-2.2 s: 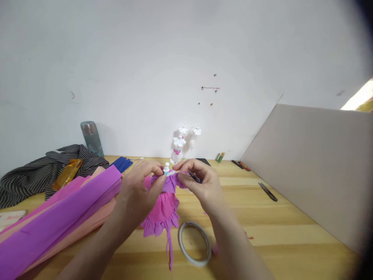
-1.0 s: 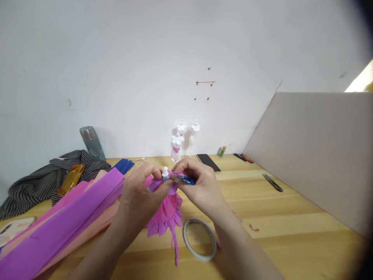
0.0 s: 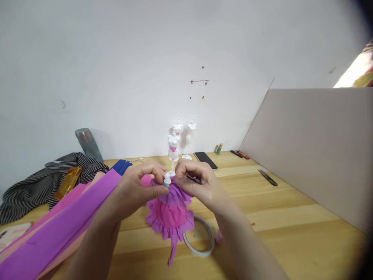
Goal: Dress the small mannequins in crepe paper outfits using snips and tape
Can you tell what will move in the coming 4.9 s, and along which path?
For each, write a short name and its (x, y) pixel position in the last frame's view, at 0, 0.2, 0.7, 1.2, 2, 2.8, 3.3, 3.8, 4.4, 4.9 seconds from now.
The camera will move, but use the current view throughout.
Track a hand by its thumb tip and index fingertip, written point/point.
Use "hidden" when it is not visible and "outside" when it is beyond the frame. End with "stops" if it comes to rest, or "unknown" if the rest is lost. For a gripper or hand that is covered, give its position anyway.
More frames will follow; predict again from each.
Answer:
small mannequin in pink and purple crepe dress: (170, 208) (170, 209) (169, 209) (172, 211) (174, 214) (177, 215) (180, 215) (185, 204) stops
blue-handled thread snips: (194, 180) (192, 184) (188, 182) (205, 181) (194, 182) (191, 182) (196, 176) (202, 166) stops
left hand: (166, 187)/(157, 187) (166, 187)/(158, 188) (167, 187)/(158, 188) (167, 191)/(157, 189) (171, 196)/(155, 193) (169, 190)/(166, 188) (174, 184)/(177, 180) (167, 186)/(180, 178) (168, 191)/(171, 190) (163, 185)/(183, 192)
right hand: (174, 177)/(186, 187) (176, 182)/(185, 190) (173, 181)/(180, 186) (184, 179)/(183, 182) (173, 184)/(180, 186) (170, 185)/(176, 179) (178, 181)/(170, 176) (184, 173)/(188, 174) (184, 168)/(187, 172) (188, 169)/(184, 171)

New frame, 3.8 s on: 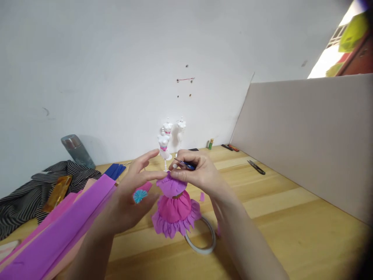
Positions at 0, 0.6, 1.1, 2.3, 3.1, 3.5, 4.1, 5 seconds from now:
small mannequin in pink and purple crepe dress: (174, 202) (175, 201) (175, 201) (174, 203) (169, 210) (169, 210) (171, 207) (154, 190)
blue-handled thread snips: (186, 164) (184, 162) (186, 163) (183, 158) (211, 149) (188, 166) (192, 168) (181, 181)
left hand: (155, 187)/(166, 178) (154, 192)/(156, 190) (150, 187)/(169, 191) (159, 186)/(163, 176) (83, 160)/(99, 188) (159, 197)/(161, 192) (180, 195)/(181, 179) (163, 187)/(163, 191)
right hand: (169, 173)/(174, 173) (169, 167)/(173, 171) (172, 168)/(170, 170) (173, 167)/(170, 166) (194, 149)/(191, 155) (173, 167)/(168, 161) (178, 168)/(171, 158) (187, 175)/(171, 177)

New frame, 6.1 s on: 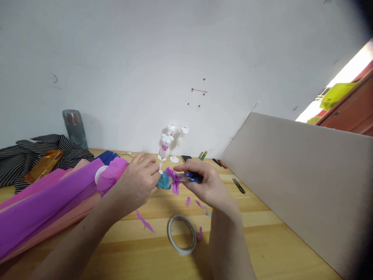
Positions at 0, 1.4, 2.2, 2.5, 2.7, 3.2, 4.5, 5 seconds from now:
small mannequin in pink and purple crepe dress: (149, 180) (158, 177) (167, 195) (164, 195) (160, 189) (160, 185) (159, 188) (161, 187)
blue-handled thread snips: (191, 177) (196, 161) (200, 171) (191, 169) (189, 170) (186, 163) stops
left hand: (154, 183)/(155, 180) (154, 173)/(163, 175) (171, 192)/(172, 187) (166, 193)/(169, 185) (163, 187)/(165, 179) (156, 161)/(162, 165) (153, 160)/(158, 165) (152, 164)/(161, 159)
right hand: (182, 178)/(173, 173) (188, 161)/(194, 170) (187, 171)/(177, 165) (177, 169)/(176, 172) (173, 168)/(174, 171) (173, 165)/(173, 165) (173, 160)/(173, 166) (174, 163)/(171, 150)

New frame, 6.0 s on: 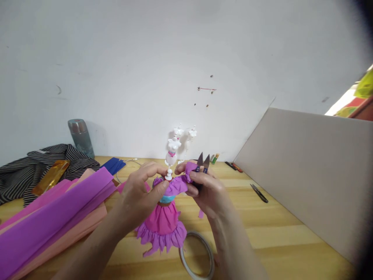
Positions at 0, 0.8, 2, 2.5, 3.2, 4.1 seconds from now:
small mannequin in pink and purple crepe dress: (164, 212) (167, 218) (162, 217) (162, 217) (163, 223) (156, 220)
blue-handled thread snips: (201, 169) (210, 179) (212, 176) (214, 176) (222, 176) (192, 195)
purple crepe paper piece: (190, 170) (194, 181) (188, 185) (192, 185) (190, 184) (165, 176)
left hand: (164, 180)/(171, 179) (167, 187)/(175, 190) (165, 184)/(171, 178) (167, 187)/(167, 189) (170, 192)/(171, 192) (159, 195)/(160, 195)
right hand: (189, 173)/(182, 172) (196, 187)/(186, 175) (194, 173)/(191, 184) (193, 174)/(198, 189) (199, 172)/(190, 167) (193, 182)/(194, 210)

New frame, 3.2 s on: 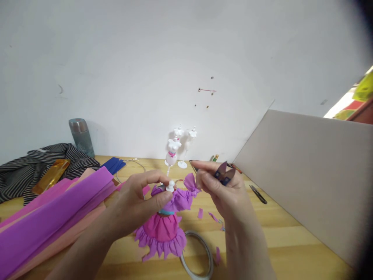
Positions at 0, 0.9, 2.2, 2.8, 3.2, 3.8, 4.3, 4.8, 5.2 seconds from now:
small mannequin in pink and purple crepe dress: (163, 222) (157, 219) (159, 219) (156, 216) stops
blue-handled thread snips: (222, 176) (192, 195) (183, 194) (193, 194) (199, 199) (193, 192) (191, 190) (191, 191) (189, 188)
purple crepe paper piece: (191, 184) (166, 175) (170, 177) (167, 172) stops
left hand: (170, 191)/(171, 192) (160, 194)/(160, 194) (164, 190)/(169, 191) (160, 184)/(164, 185) (159, 185)/(166, 185) (161, 185)/(164, 189) (160, 184)/(158, 190) (160, 185)/(160, 189) (161, 187)/(162, 192)
right hand: (200, 172)/(190, 167) (193, 182)/(194, 210) (186, 185)/(189, 207) (196, 192)/(200, 206) (196, 209)/(196, 193) (185, 198)/(185, 188) (192, 193)/(188, 186) (188, 193)/(185, 186) (187, 190)/(185, 184)

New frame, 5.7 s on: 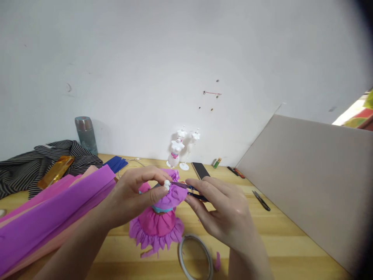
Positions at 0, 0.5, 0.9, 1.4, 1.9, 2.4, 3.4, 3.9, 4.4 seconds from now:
blue-handled thread snips: (190, 191) (188, 191) (188, 192) (191, 193) (190, 195) (191, 195) (192, 192) (191, 181) (222, 201)
purple crepe paper piece: (173, 175) (173, 175) (174, 177) (177, 178) (176, 179) (177, 178) (178, 178) (177, 181) (214, 218)
left hand: (168, 189)/(169, 191) (167, 187)/(169, 190) (168, 188)/(172, 190) (169, 191)/(173, 193) (165, 194)/(172, 195) (168, 194)/(172, 197) (169, 195)/(171, 198) (173, 194)/(174, 198) (170, 185)/(169, 189)
right hand: (187, 193)/(186, 187) (187, 192)/(186, 193) (187, 197)/(186, 195) (189, 196)/(189, 192) (188, 198)/(186, 201) (189, 199)/(187, 192) (193, 196)/(191, 198) (178, 184)/(182, 191) (217, 217)/(217, 222)

